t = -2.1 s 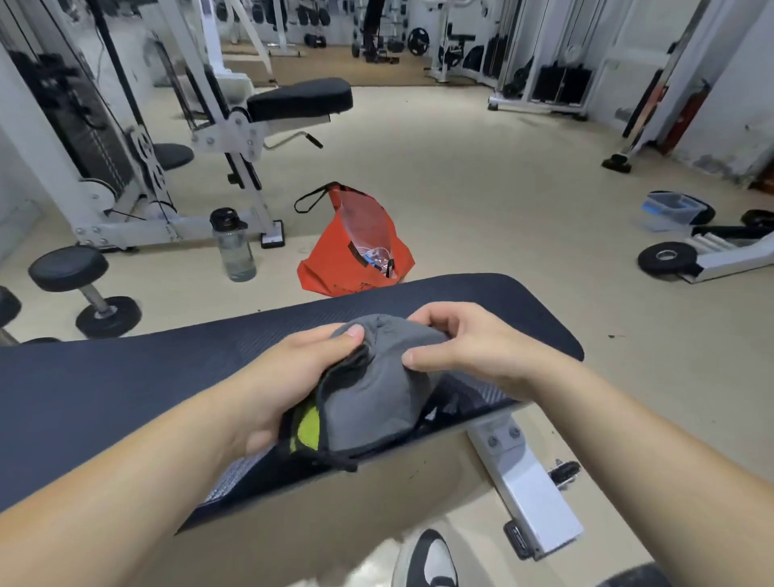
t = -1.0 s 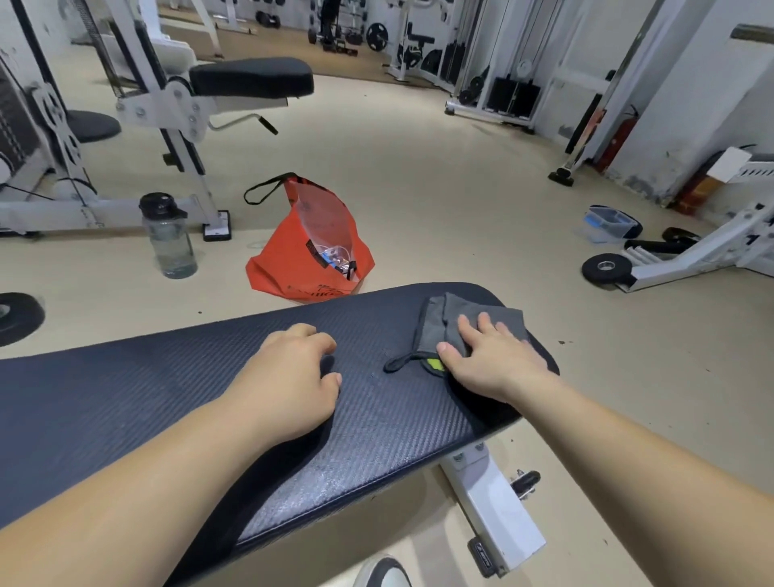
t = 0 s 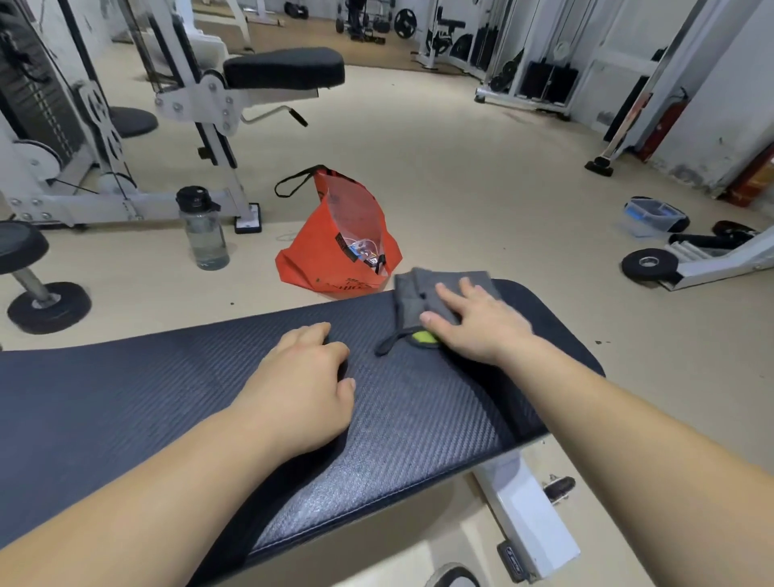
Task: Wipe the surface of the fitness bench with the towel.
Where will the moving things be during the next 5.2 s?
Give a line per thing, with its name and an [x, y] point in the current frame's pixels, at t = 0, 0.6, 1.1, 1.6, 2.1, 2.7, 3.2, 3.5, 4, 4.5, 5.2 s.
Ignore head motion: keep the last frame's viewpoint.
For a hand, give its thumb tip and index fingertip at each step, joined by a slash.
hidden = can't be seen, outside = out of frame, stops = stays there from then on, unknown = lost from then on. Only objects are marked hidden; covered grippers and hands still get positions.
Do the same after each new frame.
gray and lime-green towel: [443, 304] [524, 327] [490, 366] [401, 416] [325, 427] [271, 347] [175, 386] [272, 337] [241, 369] [233, 363] [102, 368]
left hand: [354, 374]/[345, 361] [348, 390]/[360, 364] [368, 405]/[371, 405] [316, 403]/[327, 403] [239, 414]/[268, 403] [171, 406]/[189, 408] [68, 433]/[89, 437] [60, 435]/[99, 420] [58, 450]/[107, 420] [30, 456]/[82, 430] outside
right hand: [425, 314]/[439, 283] [509, 337]/[517, 313] [490, 390]/[483, 353] [407, 459]/[399, 413] [315, 481]/[308, 428] [262, 372]/[264, 329] [160, 421]/[162, 369] [252, 360]/[266, 322] [226, 399]/[239, 355] [224, 388]/[231, 343] [70, 395]/[95, 347]

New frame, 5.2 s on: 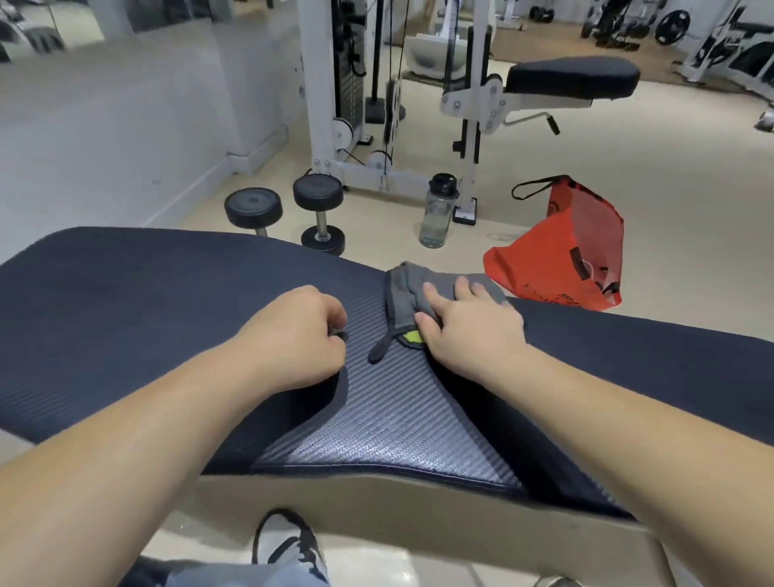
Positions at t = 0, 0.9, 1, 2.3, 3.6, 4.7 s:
gray and lime-green towel: [435, 301] [458, 356] [457, 353] [395, 302] [304, 419] [284, 263]
left hand: [333, 335]/[348, 334] [484, 404]/[493, 346] [460, 382]/[477, 340] [437, 310]/[409, 284] [329, 438]/[331, 382] [293, 278]/[284, 254]
right hand: [420, 313]/[427, 285] [531, 300]/[508, 291] [506, 304]/[490, 298] [480, 288]/[475, 280] [323, 319]/[321, 311] [360, 248]/[363, 272]

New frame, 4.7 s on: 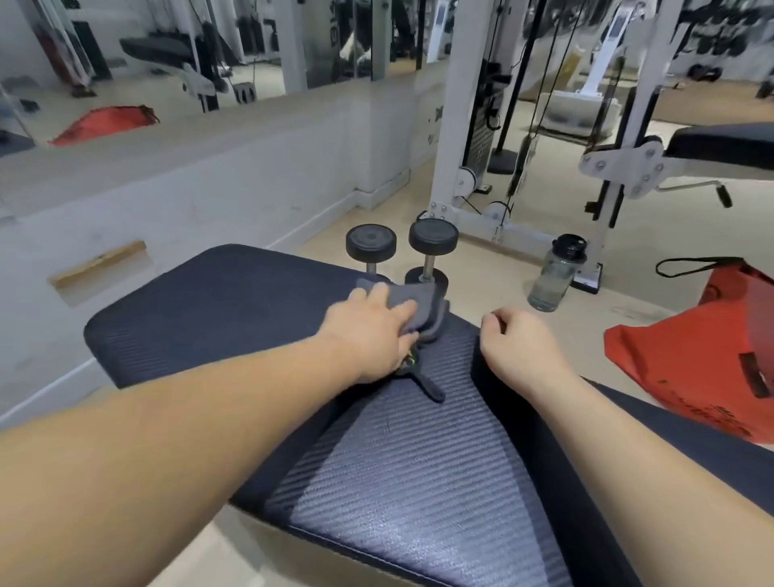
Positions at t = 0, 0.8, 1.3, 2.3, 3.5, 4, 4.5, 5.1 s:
gray and lime-green towel: [405, 313] [434, 349] [428, 380] [399, 308] [289, 266] [240, 288] [255, 262] [230, 263]
left hand: [412, 332]/[405, 304] [433, 372]/[455, 338] [409, 408]/[443, 374] [410, 323]/[424, 299] [299, 277]/[297, 266] [223, 308]/[245, 288] [255, 278]/[265, 264] [235, 278]/[237, 266]
right hand: [490, 315]/[486, 340] [489, 311]/[489, 337] [484, 314]/[490, 347] [430, 279]/[440, 313] [429, 302]/[437, 306] [342, 305]/[349, 304] [339, 275]/[343, 286] [317, 274]/[341, 291]

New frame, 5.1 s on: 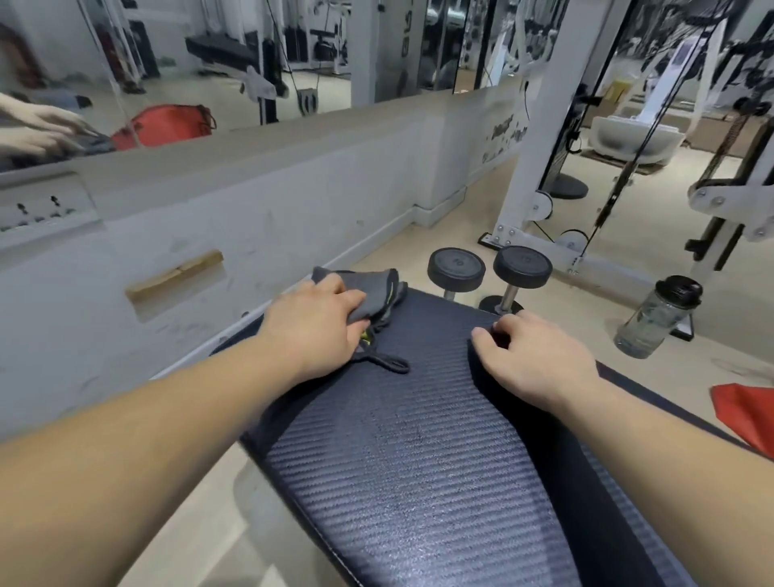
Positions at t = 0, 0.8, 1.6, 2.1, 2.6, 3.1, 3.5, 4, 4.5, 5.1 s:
gray and lime-green towel: [359, 300] [337, 427] [529, 370] [567, 349] [603, 391] [678, 431] [572, 398] [596, 543] outside [446, 558]
left hand: [369, 320]/[363, 303] [372, 472]/[343, 432] [551, 404]/[523, 369] [599, 378]/[565, 359] [636, 431]/[603, 399] [705, 474]/[681, 437] [598, 439]/[570, 410] outside/[607, 535] outside outside/[453, 569]
right hand: [476, 325]/[491, 344] [540, 471]/[524, 457] [719, 430]/[695, 435] [735, 421]/[698, 415] [727, 415]/[697, 412] [723, 407]/[714, 427] [706, 413]/[685, 423] [657, 465]/[634, 456] [660, 542]/[637, 533] [635, 577]/[606, 561]

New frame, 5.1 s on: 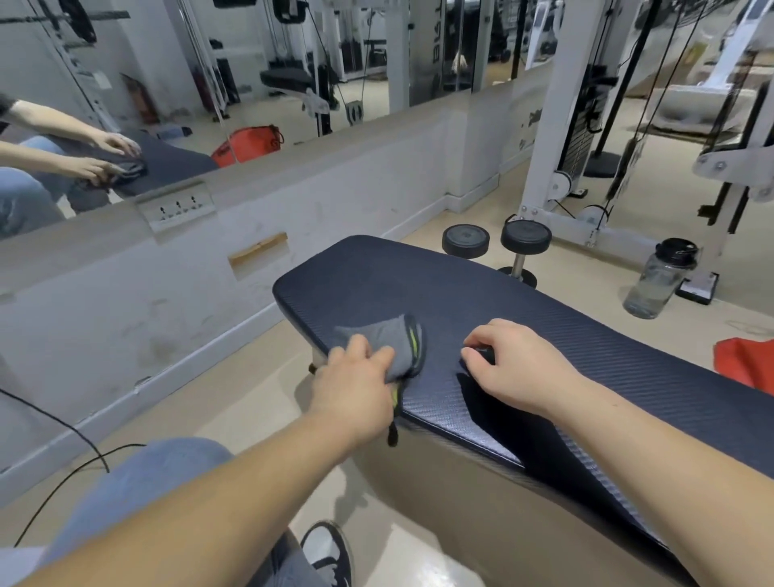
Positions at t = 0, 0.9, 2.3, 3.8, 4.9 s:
gray and lime-green towel: [383, 349] [317, 264] [609, 321] [299, 329] outside
left hand: [394, 379]/[389, 359] [318, 273]/[316, 257] [605, 327]/[605, 329] [318, 333]/[313, 333] outside
right hand: [465, 348]/[463, 352] [407, 264]/[417, 265] [629, 299]/[617, 305] [392, 319]/[394, 337] outside

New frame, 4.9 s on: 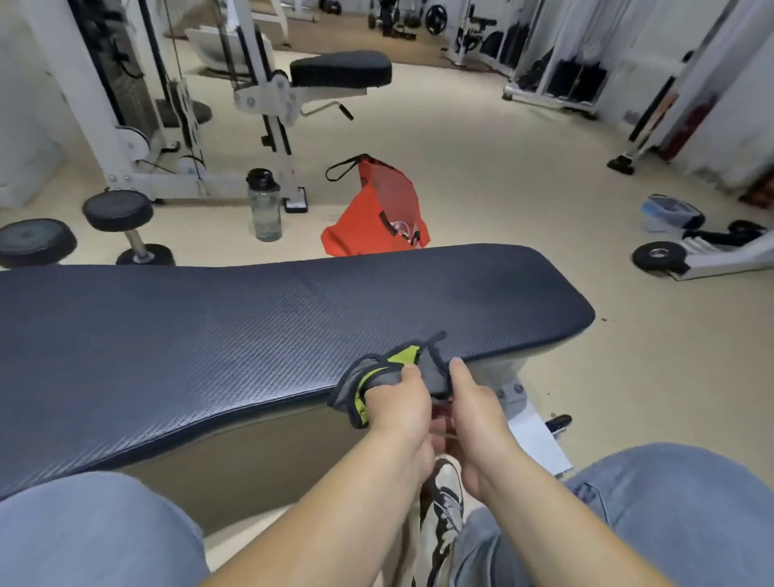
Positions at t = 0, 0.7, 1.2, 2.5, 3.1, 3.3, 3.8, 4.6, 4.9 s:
gray and lime-green towel: [389, 378] [501, 347] [552, 337] [286, 250] [76, 258] [116, 263] [397, 284] [376, 293] [295, 268]
left hand: [408, 367]/[418, 376] [453, 359]/[462, 362] [488, 320]/[497, 323] [250, 283]/[266, 278] [59, 315]/[86, 309] [71, 310]/[101, 300] [317, 313]/[333, 307] [280, 322]/[301, 313] [250, 301]/[260, 304]
right hand: [449, 363]/[422, 390] [529, 337]/[558, 348] [548, 317]/[586, 341] [295, 256]/[290, 255] [91, 270]/[82, 252] [141, 270]/[126, 250] [417, 302]/[395, 280] [375, 317]/[358, 285] [297, 283]/[285, 260]

